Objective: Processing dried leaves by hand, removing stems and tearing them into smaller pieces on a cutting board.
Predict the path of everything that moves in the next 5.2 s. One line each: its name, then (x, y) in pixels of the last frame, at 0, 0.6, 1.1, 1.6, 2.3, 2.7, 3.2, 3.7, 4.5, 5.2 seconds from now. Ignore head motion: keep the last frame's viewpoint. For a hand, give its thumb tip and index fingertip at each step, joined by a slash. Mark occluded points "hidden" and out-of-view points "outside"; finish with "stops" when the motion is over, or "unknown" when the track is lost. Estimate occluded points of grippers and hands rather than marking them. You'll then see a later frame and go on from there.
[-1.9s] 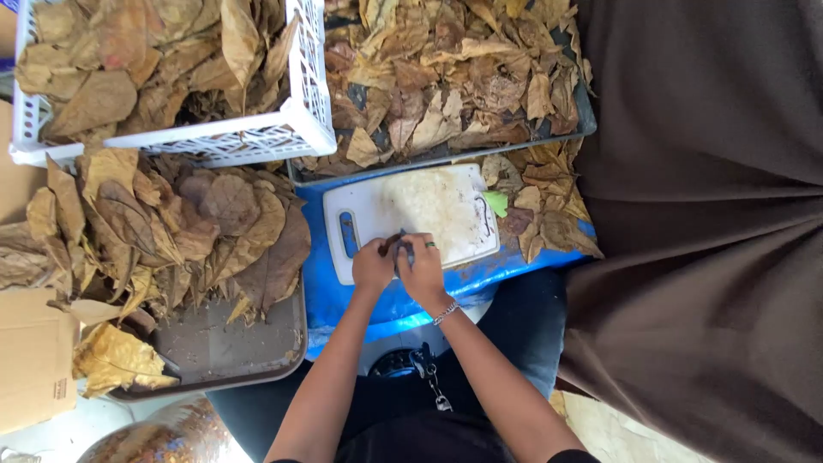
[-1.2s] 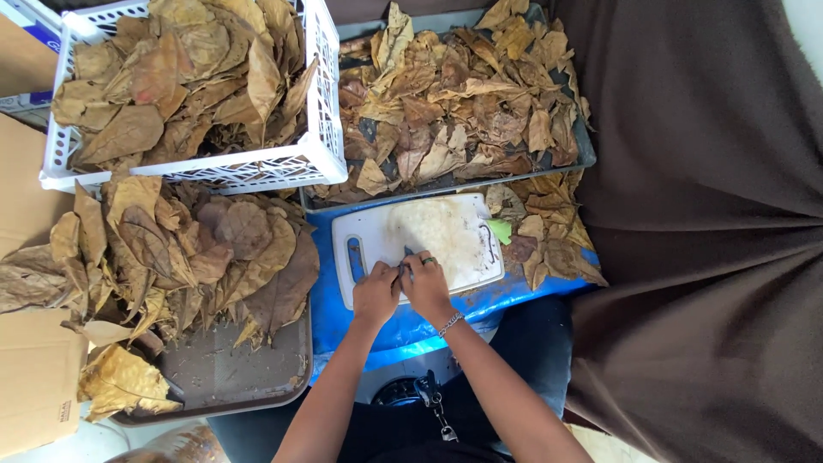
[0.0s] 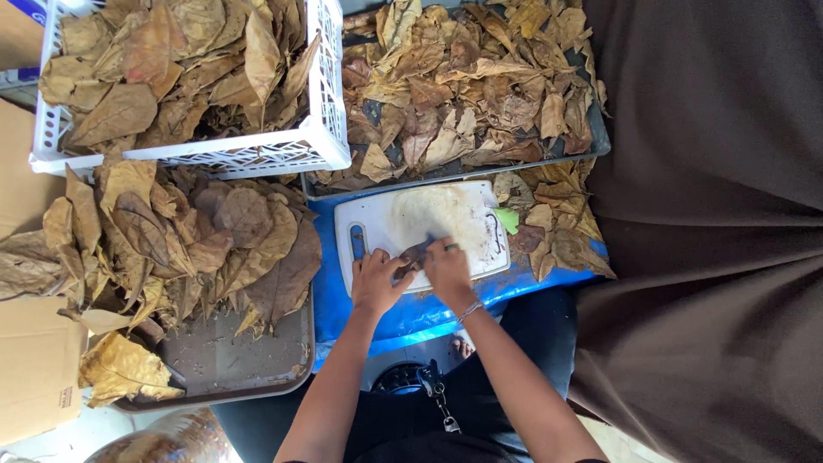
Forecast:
blue-gray wiping cloth: (428, 247) (445, 241) (437, 242) (432, 246) (431, 244) (458, 251) (454, 292) (446, 294) (448, 293) (515, 241)
small dark brown leaf: (411, 260) (418, 258) (415, 260) (412, 261) (412, 258) (418, 263) (389, 250) (86, 223) hidden hidden
left hand: (415, 272)/(400, 270) (414, 274)/(401, 273) (412, 275)/(400, 273) (410, 274)/(399, 272) (408, 271)/(400, 272) (408, 272)/(399, 253) (391, 268)/(382, 268) (82, 235)/(89, 238) (107, 214)/(39, 228) (362, 320)/(357, 319)
right hand: (430, 255)/(429, 252) (443, 250)/(443, 248) (436, 249)/(438, 249) (432, 256)/(434, 255) (430, 253)/(430, 251) (457, 260)/(456, 259) (454, 300)/(448, 299) (444, 307)/(444, 299) (447, 304)/(446, 298) (521, 230)/(517, 219)

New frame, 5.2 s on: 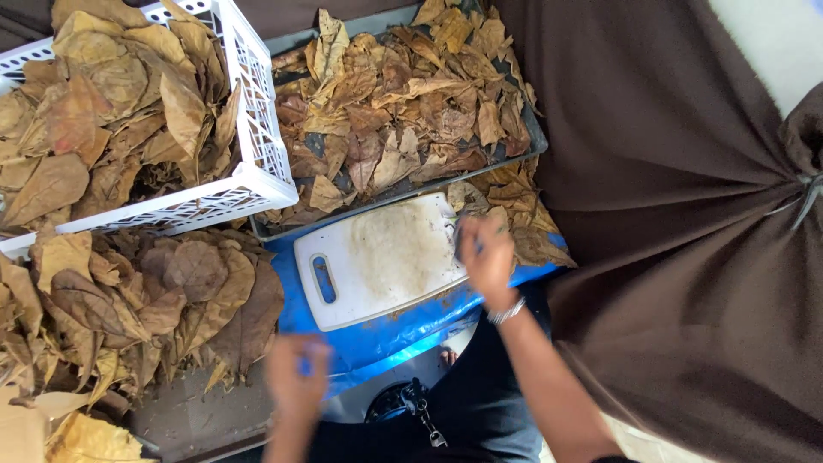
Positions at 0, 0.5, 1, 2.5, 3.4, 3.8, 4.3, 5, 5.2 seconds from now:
blue-gray wiping cloth: (463, 242) (474, 160) (491, 150) hidden hidden (377, 268) (401, 255) (404, 254) (410, 251)
tan dried leaf: (489, 123) (489, 123) (497, 99) (392, 274) stops
left hand: (323, 345)/(319, 344) (350, 369)/(353, 370) (354, 372)/(356, 369) (373, 281)/(372, 288) (382, 292)/(378, 277) (375, 294)/(365, 299) (379, 286)/(372, 286) stops
right hand: (467, 230)/(461, 220) (482, 149)/(474, 131) (500, 130)/(498, 116) (399, 300)/(388, 284) (398, 302)/(391, 292) (369, 289)/(368, 274) (397, 262)/(398, 253) (401, 268)/(397, 258) (405, 261)/(402, 251)

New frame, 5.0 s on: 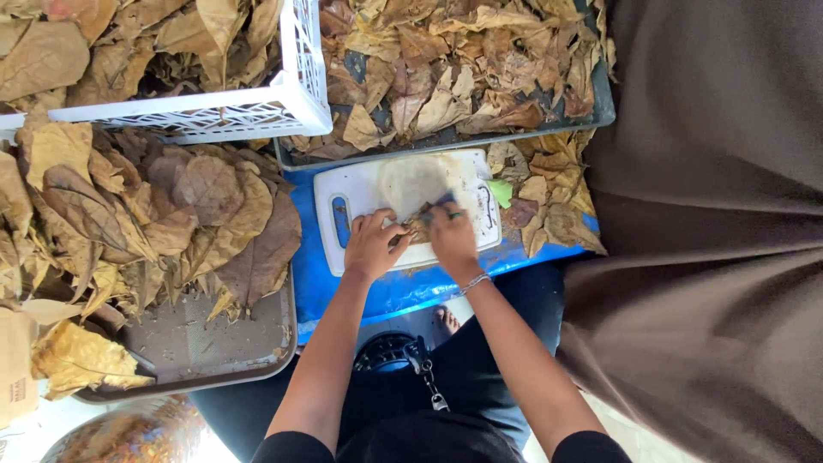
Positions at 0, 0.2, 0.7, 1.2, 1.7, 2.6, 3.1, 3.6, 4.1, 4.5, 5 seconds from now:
blue-gray wiping cloth: (438, 207) (449, 205) (447, 206) (442, 203) (442, 195) (441, 196) (448, 192) (447, 195) (450, 189) (477, 285) (462, 288)
tan dried leaf: (417, 228) (420, 228) (421, 226) (418, 221) (415, 219) (413, 219) (419, 217) (418, 216) (419, 215) (420, 207) (416, 224)
left hand: (410, 237)/(397, 239) (412, 238)/(398, 239) (411, 237)/(396, 238) (410, 237)/(404, 227) (409, 237)/(403, 215) (411, 237)/(405, 214) (411, 238)/(406, 213) (412, 235)/(407, 211) (409, 239)/(405, 211) (413, 234)/(413, 220) (395, 219)/(398, 220)
right hand: (433, 221)/(431, 210) (440, 215)/(439, 204) (446, 211)/(445, 202) (439, 214)/(441, 207) (439, 208)/(440, 201) (433, 207)/(436, 206) (442, 209)/(447, 200) (440, 212)/(445, 203) (444, 203)/(446, 196) (489, 279)/(480, 280) (466, 289)/(465, 280)

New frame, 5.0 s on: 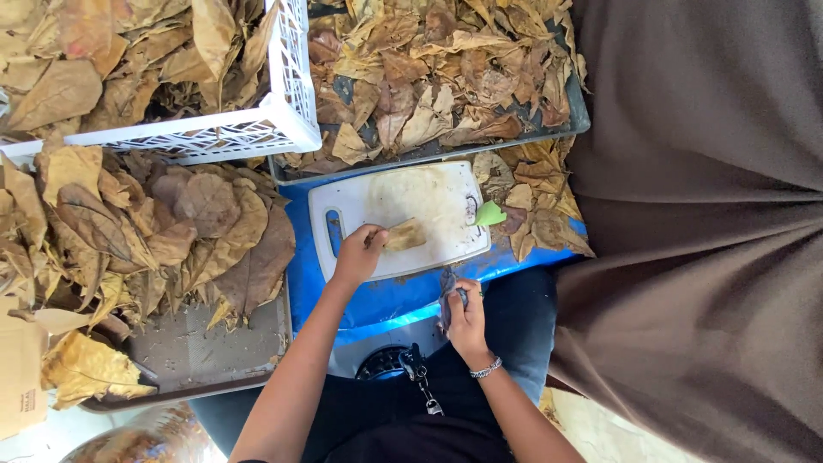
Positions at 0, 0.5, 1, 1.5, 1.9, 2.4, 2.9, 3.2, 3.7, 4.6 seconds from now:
blue-gray wiping cloth: (449, 295) (439, 282) (396, 226) (398, 232) (408, 220) (407, 218) (406, 215) (403, 221) (394, 225) (384, 221)
tan dried leaf: (404, 235) (400, 237) (382, 247) (384, 249) (391, 240) (388, 244) (393, 239) (391, 237) (410, 217) (404, 210)
left hand: (383, 232)/(386, 233) (390, 243)/(383, 236) (380, 248)/(374, 241) (381, 247)/(372, 250) (384, 244)/(373, 246) (386, 245)/(373, 250) (385, 244)/(371, 245) (385, 243)/(372, 241) (382, 249)/(374, 249) (378, 245)/(372, 247)
right hand: (452, 296)/(451, 287) (445, 278)/(438, 279) (390, 237)/(393, 234) (389, 247)/(387, 238) (401, 227)/(406, 212) (399, 226)/(404, 215) (405, 229)/(409, 218) (406, 234)/(406, 226) (397, 239)/(397, 230) (390, 235)/(386, 225)

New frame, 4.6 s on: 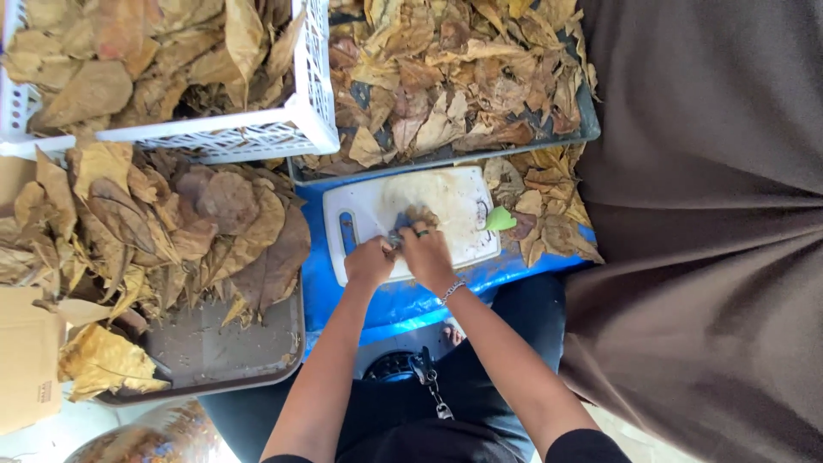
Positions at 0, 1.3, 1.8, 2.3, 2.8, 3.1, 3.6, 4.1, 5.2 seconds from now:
blue-gray wiping cloth: (400, 229) (437, 259) (438, 257) (440, 258) (439, 280) (451, 234) (454, 163) (437, 169) (449, 225)
tan dried leaf: (418, 219) (69, 187) (33, 165) (63, 179) stops
reddish-brown dried leaf: (409, 123) (409, 123) (409, 123) (409, 123) (409, 123) (409, 123) (409, 123) (422, 118) (445, 198)
left hand: (393, 253)/(386, 254) (115, 232)/(96, 235) (96, 210)/(41, 211) (220, 221)/(197, 227) (381, 254)/(371, 251) stops
right hand: (406, 243)/(402, 232) (434, 276)/(436, 264) (434, 274)/(437, 262) (437, 269)/(436, 272) (448, 274)/(442, 273) (458, 231)/(457, 224) (450, 138)/(446, 128) (437, 142)/(417, 121) (453, 202)/(455, 206)

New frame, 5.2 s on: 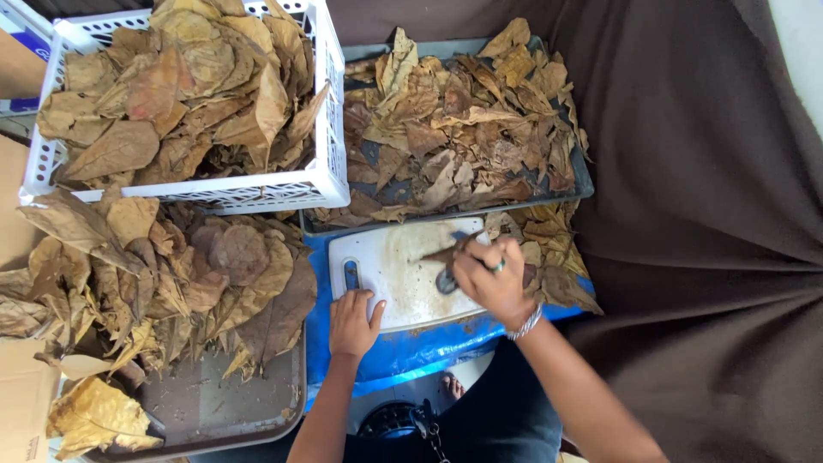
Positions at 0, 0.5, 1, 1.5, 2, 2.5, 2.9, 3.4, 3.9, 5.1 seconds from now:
blue-gray wiping cloth: (449, 277) (442, 358) (434, 356) (429, 337) (428, 339) (428, 341) (427, 340) (432, 283) (456, 286) (424, 296)
reddish-brown dried leaf: (446, 253) (450, 330) (435, 319) (437, 306) (438, 306) (437, 308) (434, 304) (424, 310) (429, 304) (416, 313)
left hand: (386, 304)/(371, 298) (383, 308)/(394, 314) (406, 325)/(410, 317) (409, 317)/(404, 313) (411, 315)/(411, 314) (413, 311)/(406, 315) (415, 314)/(413, 307) (415, 317)/(401, 318) (416, 314)/(408, 312) (417, 312)/(410, 311)
right hand: (453, 255)/(455, 259) (442, 333)/(444, 343) (427, 333)/(431, 333) (430, 321)/(427, 319) (431, 322)/(428, 323) (429, 323)/(428, 324) (428, 321)/(426, 319) (421, 308)/(418, 293) (449, 288)/(465, 269) (419, 302)/(424, 287)

